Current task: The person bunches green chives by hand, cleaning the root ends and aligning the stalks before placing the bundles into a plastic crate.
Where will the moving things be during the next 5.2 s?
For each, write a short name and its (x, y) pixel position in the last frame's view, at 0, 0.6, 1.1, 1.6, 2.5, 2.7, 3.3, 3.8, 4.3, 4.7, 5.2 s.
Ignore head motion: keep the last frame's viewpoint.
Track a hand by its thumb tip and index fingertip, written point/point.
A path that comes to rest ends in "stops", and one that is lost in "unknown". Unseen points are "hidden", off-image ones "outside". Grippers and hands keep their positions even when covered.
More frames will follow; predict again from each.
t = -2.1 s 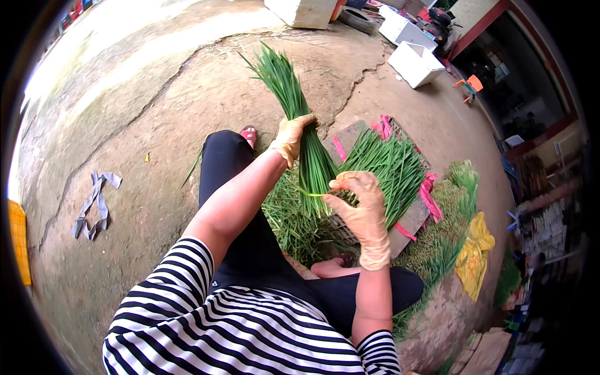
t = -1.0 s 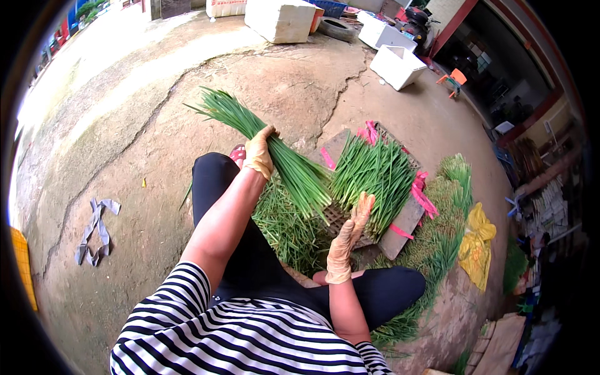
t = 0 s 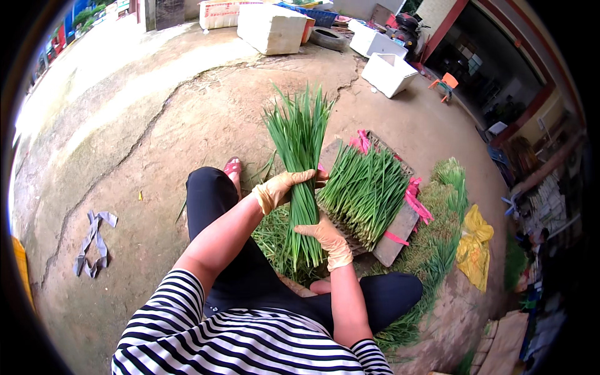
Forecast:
bunch of green chives: (302, 178) (322, 193) (330, 195) (332, 190) (317, 184) (315, 181) (318, 192) (312, 187) (320, 189) (316, 187) (324, 187)
left hand: (312, 170)/(324, 173) (334, 190)/(342, 186) (344, 186)/(356, 186) (349, 197)/(348, 193) (327, 190)/(322, 195) (326, 190)/(324, 191) (325, 194)/(316, 198) (325, 173)/(331, 185) (340, 190)/(337, 192) (327, 166)/(327, 171) (336, 186)/(340, 177)
right hand: (296, 227)/(298, 208) (314, 240)/(308, 216) (325, 240)/(313, 223) (363, 183)/(364, 178) (383, 184)/(379, 190) (401, 196)/(395, 199) (398, 190)/(386, 186) (349, 242)/(339, 224) (385, 180)/(381, 177) (302, 221)/(305, 200) (313, 224)/(310, 206)

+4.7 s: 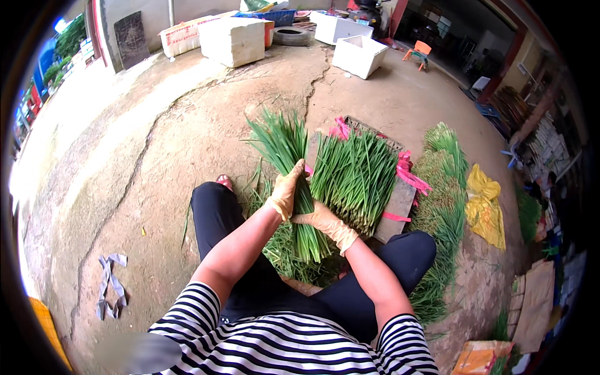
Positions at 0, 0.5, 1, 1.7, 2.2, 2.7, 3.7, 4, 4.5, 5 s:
left hand: (302, 162)/(305, 167) (315, 180)/(318, 170) (317, 187)/(314, 178) (311, 174)/(311, 176) (314, 186)/(314, 184) (314, 186)/(313, 184) (319, 197)/(321, 194) (312, 175)/(314, 176) (308, 178)/(306, 180) (309, 182)/(307, 183)
right hand: (291, 221)/(291, 200) (300, 223)/(296, 205) (297, 215)/(300, 204) (337, 181)/(341, 181) (331, 175)/(339, 174) (375, 167)/(369, 178) (343, 168)/(347, 170) (358, 171)/(353, 176) (378, 171)/(378, 172) (351, 173)/(358, 174)

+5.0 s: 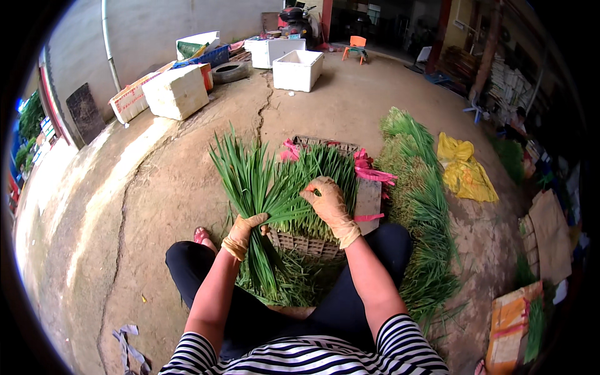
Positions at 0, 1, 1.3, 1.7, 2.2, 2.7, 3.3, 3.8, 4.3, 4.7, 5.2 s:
bunch of green chives: (255, 214) (255, 216) (255, 214) (256, 215) (264, 218) (272, 227) (270, 220) (272, 220) stops
left hand: (266, 214)/(265, 215) (267, 211)/(269, 213) (267, 211)/(267, 213) (269, 214)/(269, 212) (281, 220)/(280, 213) (291, 227)/(289, 217) (284, 221)/(283, 214) (286, 223)/(283, 217) stops
right hand: (303, 194)/(310, 191) (314, 174)/(312, 171) (348, 165)/(348, 162) (312, 191)/(316, 181) (305, 189)/(307, 182) (281, 190)/(283, 179) (287, 208)/(284, 201) (286, 226)/(289, 221) (280, 226)/(284, 221) (300, 196)/(297, 198) (296, 192)/(298, 180)

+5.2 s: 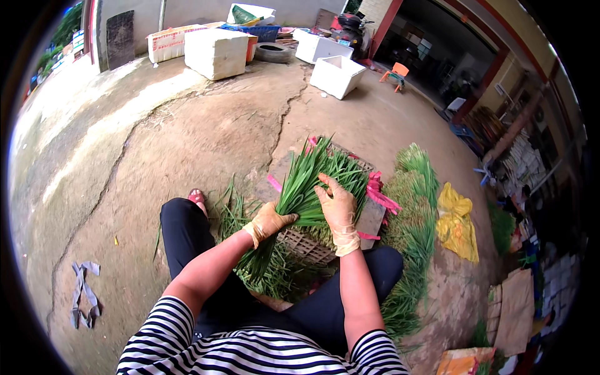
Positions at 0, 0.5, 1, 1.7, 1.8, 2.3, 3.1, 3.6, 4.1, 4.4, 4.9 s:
bunch of green chives: (284, 210) (287, 211) (284, 212) (267, 194) (274, 199) (277, 203) (283, 213) (279, 185) (341, 188) (335, 196) (332, 201)
left hand: (297, 216)/(295, 207) (299, 219)/(297, 210) (296, 221)/(295, 213) (281, 186)/(278, 184) (288, 195)/(283, 188) (292, 209)/(295, 199) (293, 217)/(290, 202) (298, 188)/(298, 182) (355, 179)/(347, 170) (344, 202)/(337, 163) (335, 194)/(326, 158)
right hand: (318, 189)/(323, 179) (334, 183)/(335, 178) (325, 185)/(323, 183) (263, 230)/(276, 204) (266, 230)/(270, 213) (286, 233)/(286, 224) (319, 169)/(321, 169) (356, 238)/(352, 230) (340, 221)/(349, 216) (326, 220)/(335, 215) (408, 304)/(409, 299)

